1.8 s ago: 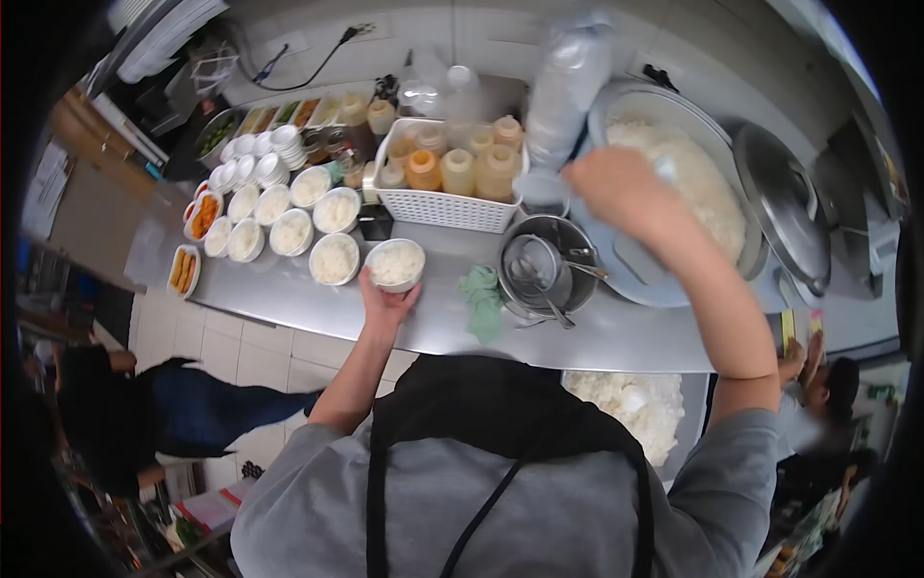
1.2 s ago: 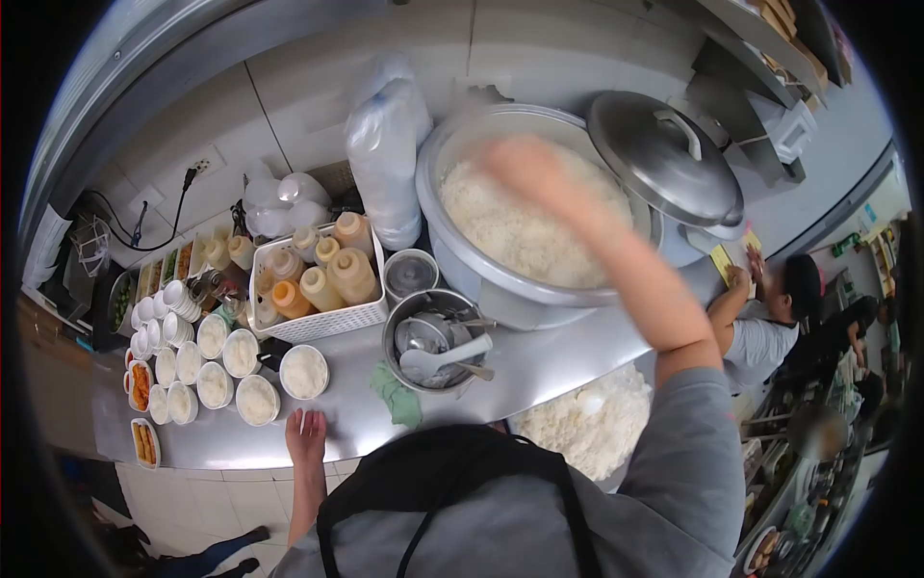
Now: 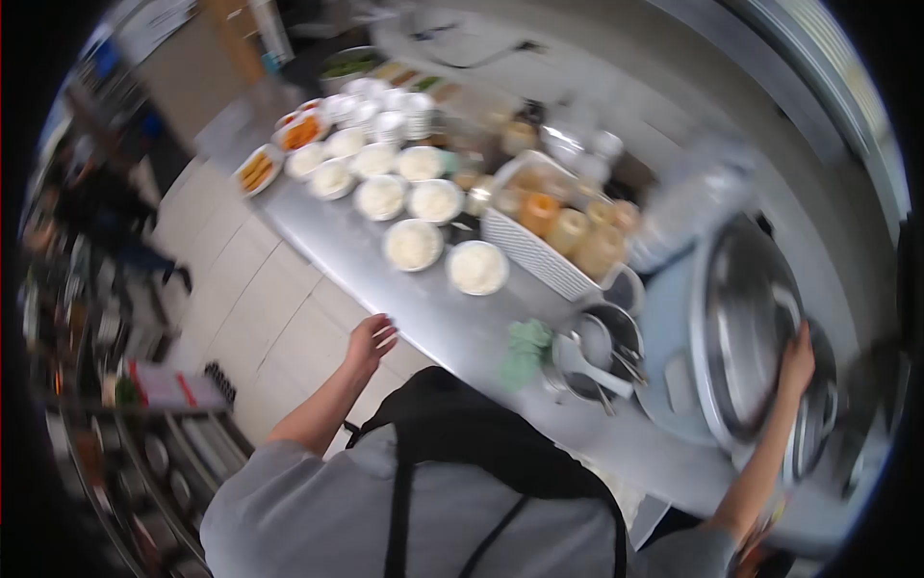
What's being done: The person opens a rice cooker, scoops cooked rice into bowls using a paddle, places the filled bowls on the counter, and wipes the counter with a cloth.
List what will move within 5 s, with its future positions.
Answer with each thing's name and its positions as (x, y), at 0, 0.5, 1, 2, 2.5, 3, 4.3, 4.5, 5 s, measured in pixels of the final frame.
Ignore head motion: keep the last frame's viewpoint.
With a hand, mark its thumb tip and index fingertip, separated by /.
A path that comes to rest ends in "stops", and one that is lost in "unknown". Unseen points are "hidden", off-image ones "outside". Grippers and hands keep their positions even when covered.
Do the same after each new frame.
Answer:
left hand: (379, 318)/(385, 317) (320, 396)/(319, 395) (294, 419)/(294, 420) (241, 387)/(241, 387) (224, 360)/(224, 359) (208, 332)/(209, 333) (189, 370)/(191, 364) (192, 374)/(193, 367) (211, 369)/(211, 366)
right hand: (795, 341)/(805, 320) (795, 339)/(804, 317) (820, 343)/(829, 330) (226, 238)/(220, 232) (237, 215)/(236, 209) (238, 245)/(239, 242) (222, 363)/(229, 342) (200, 292)/(211, 261) (331, 428)/(339, 419)

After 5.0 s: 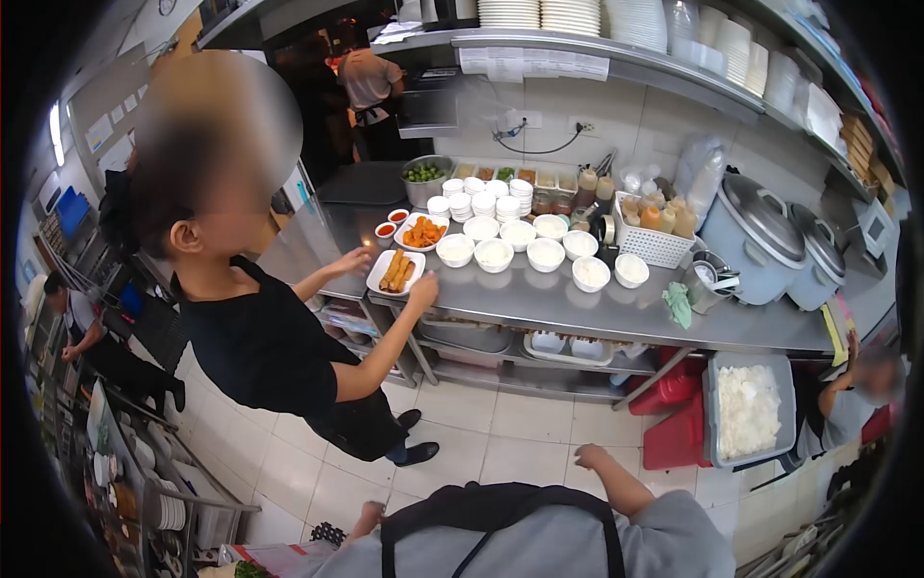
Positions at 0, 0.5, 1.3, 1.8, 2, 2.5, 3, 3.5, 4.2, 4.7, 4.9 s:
left hand: (382, 507)/(381, 504) (446, 434)/(446, 434) (502, 395)/(501, 397) (422, 270)/(421, 268) (399, 242)/(397, 237) (470, 241)/(484, 236) unknown
right hand: (576, 462)/(575, 454) (632, 357)/(633, 351) (662, 310)/(661, 310) (675, 296)/(675, 290) (677, 289)/(678, 282) (671, 306)/(671, 300) (672, 307)/(672, 301) (673, 307)/(673, 302) (674, 306)/(672, 301) (672, 301)/(672, 295) (676, 295)/(677, 284)

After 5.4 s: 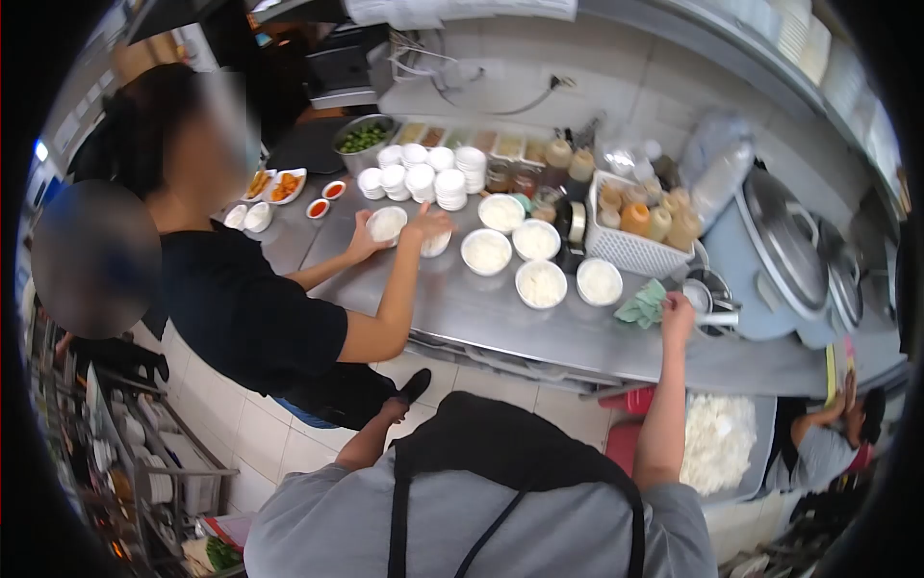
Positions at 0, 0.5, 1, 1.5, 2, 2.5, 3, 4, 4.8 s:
white bowl of rice: (540, 285) (540, 285) (540, 285) (540, 285) (540, 285) (545, 283) (527, 278) (464, 240) (464, 240)
green cloth: (642, 303) (637, 287) (635, 317) (644, 316) (646, 312) (645, 315) (645, 319) (628, 337) (706, 385)
left hand: (408, 406)/(408, 408) (409, 407)/(409, 408) (432, 305)/(434, 299) (485, 307)/(484, 307) (519, 310)/(495, 286) (554, 305)/(539, 245) (531, 306)/(524, 248) (579, 306)/(576, 301) (647, 388)/(638, 401)
right hand: (662, 304)/(666, 298) (628, 300)/(625, 287) (635, 336)/(638, 318) (625, 321)/(640, 309) (626, 322)/(643, 309) unknown

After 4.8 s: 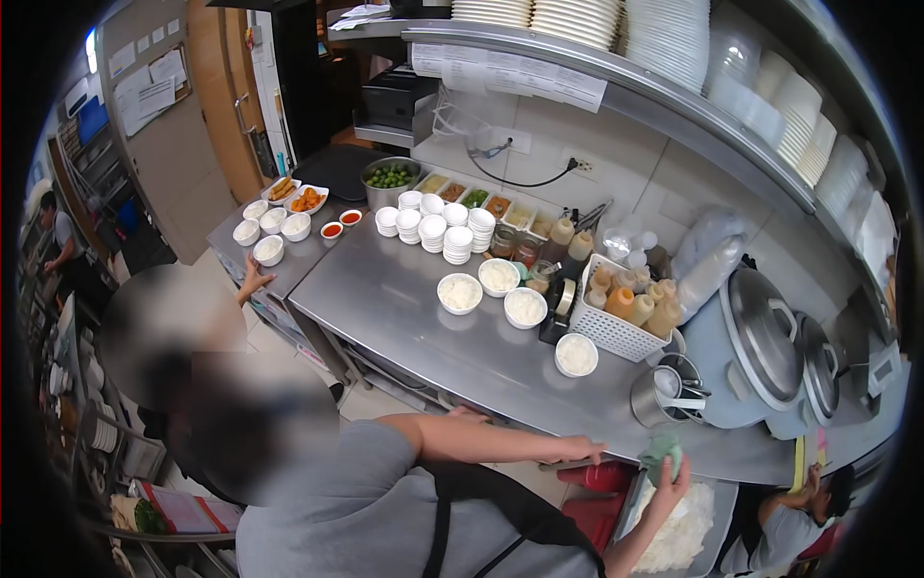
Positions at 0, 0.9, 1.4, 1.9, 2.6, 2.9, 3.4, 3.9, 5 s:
green cloth: (661, 457) (617, 449) (604, 412) (605, 387) (606, 404) (615, 380) (568, 411) (619, 404) (618, 382)
left hand: (605, 455)/(594, 467) (605, 454)/(606, 453) (551, 393)/(550, 379) (501, 352)/(499, 343) (451, 384)/(443, 357) (442, 392)/(435, 356) (472, 320)/(465, 309) (500, 94)/(505, 92) (415, 460)/(408, 454)
right hand: (665, 458)/(670, 448) (616, 452)/(625, 441) (598, 420)/(611, 405) (588, 389)/(601, 378) (592, 403)/(607, 393) (597, 369)/(612, 359) (562, 420)/(562, 412) (608, 414)/(612, 405) (606, 387)/(619, 377)

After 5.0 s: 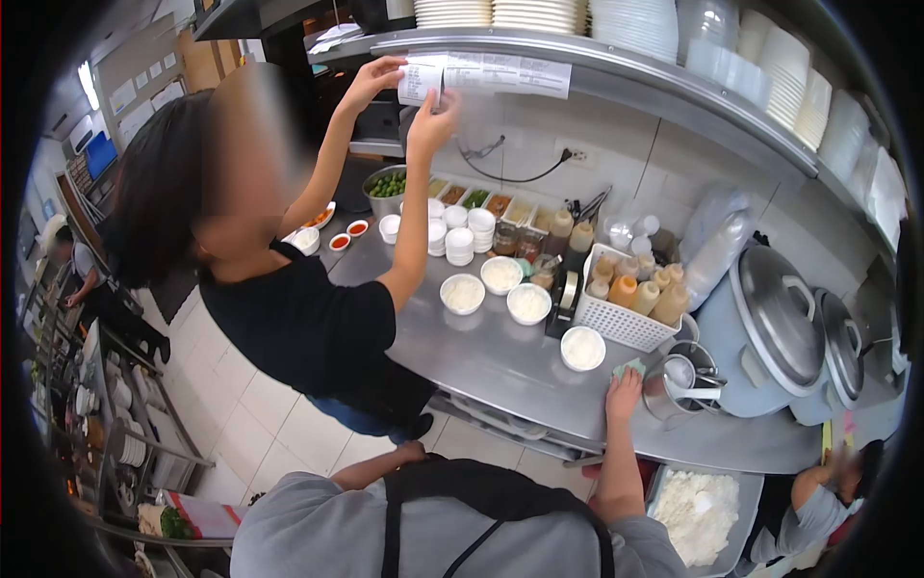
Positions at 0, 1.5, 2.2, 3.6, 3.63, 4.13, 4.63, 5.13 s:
green cloth: (628, 374) (625, 407) (583, 455) (550, 389) (542, 385) (576, 412) (601, 419) (602, 418)
left hand: (428, 460)/(422, 455) (429, 514)/(422, 511) (499, 489)/(489, 483) (452, 490)/(443, 487) (451, 493)/(442, 490) (463, 482)/(452, 481) stops
right hand: (615, 380)/(629, 369) (603, 409)/(616, 393) (587, 452)/(582, 444) (532, 406)/(539, 378) (524, 402)/(530, 375) (564, 432)/(573, 402) (590, 433)/(602, 406) (590, 432)/(602, 406)

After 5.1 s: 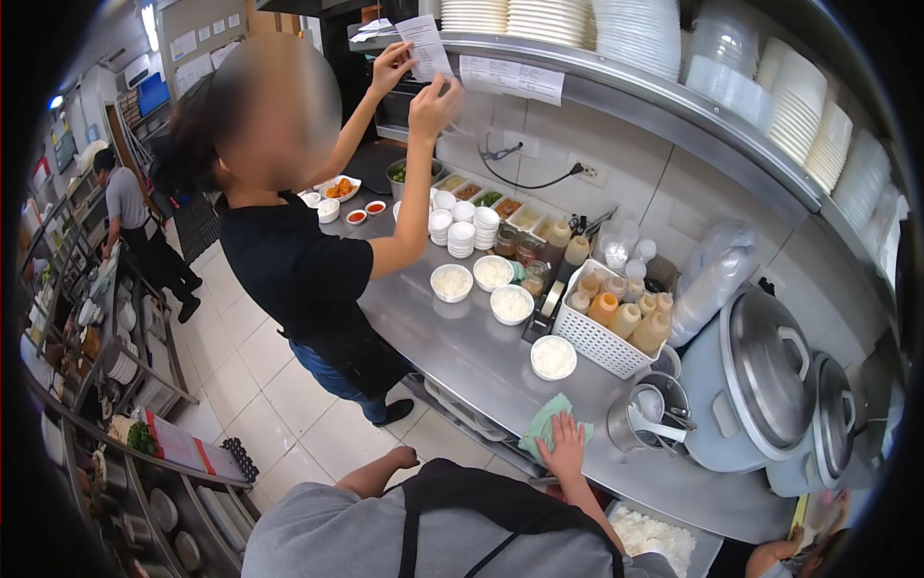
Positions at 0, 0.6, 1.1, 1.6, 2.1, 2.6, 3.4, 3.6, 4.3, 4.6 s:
green cloth: (554, 429) (554, 429) (554, 429) (555, 429) (581, 387) (526, 453) (473, 351) (467, 356) (578, 409) (508, 410)
left hand: (419, 465)/(411, 461) (422, 464)/(413, 459) (424, 463)/(416, 459) (423, 462)/(416, 458) (414, 467)/(406, 464) (413, 463)/(406, 460) (390, 471)/(381, 469) (391, 474)/(383, 472) (417, 461)/(410, 458) (397, 475)/(388, 472)
right hand: (539, 441)/(557, 417) (539, 440)/(557, 417) (539, 440)/(557, 418) (541, 439)/(558, 418) (575, 387)/(591, 375) (534, 457)/(533, 441) (455, 376)/(461, 351) (453, 382)/(458, 356) (570, 414)/(583, 395) (497, 431)/(492, 417)

